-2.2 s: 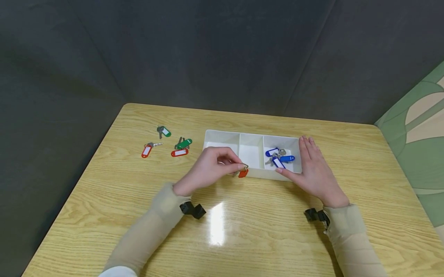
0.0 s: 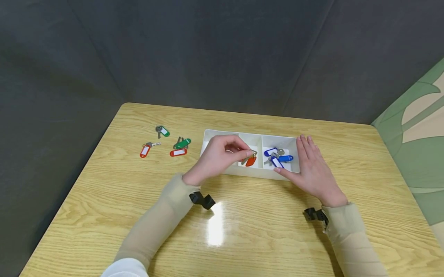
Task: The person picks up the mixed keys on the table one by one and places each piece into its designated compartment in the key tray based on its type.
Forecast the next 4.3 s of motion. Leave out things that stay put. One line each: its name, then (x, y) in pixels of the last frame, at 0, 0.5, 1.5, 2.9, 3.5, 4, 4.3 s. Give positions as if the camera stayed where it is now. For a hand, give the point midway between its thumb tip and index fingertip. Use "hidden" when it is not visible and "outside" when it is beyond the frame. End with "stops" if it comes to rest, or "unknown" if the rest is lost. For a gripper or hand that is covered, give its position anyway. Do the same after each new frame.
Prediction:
key with red tag: (250, 160) (253, 152) (242, 154) stops
left hand: (257, 154) (259, 144) (255, 133) (243, 128) (227, 124) (212, 125) unknown

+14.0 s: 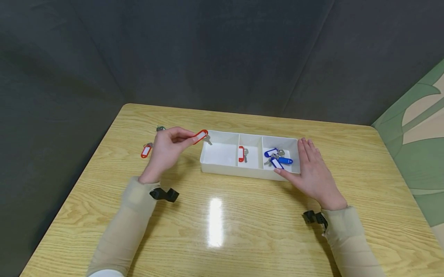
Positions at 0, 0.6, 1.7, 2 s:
key with red tag: (201, 136) (211, 136) (228, 139) hidden
left hand: (201, 138) (211, 138) (228, 141) unknown

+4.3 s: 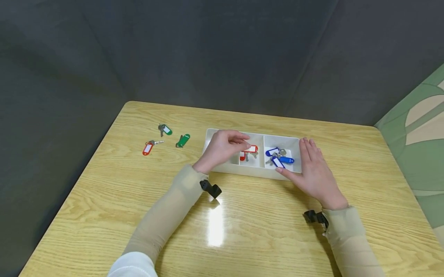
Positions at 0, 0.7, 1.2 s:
key with red tag: (251, 149) (251, 163) (251, 163)

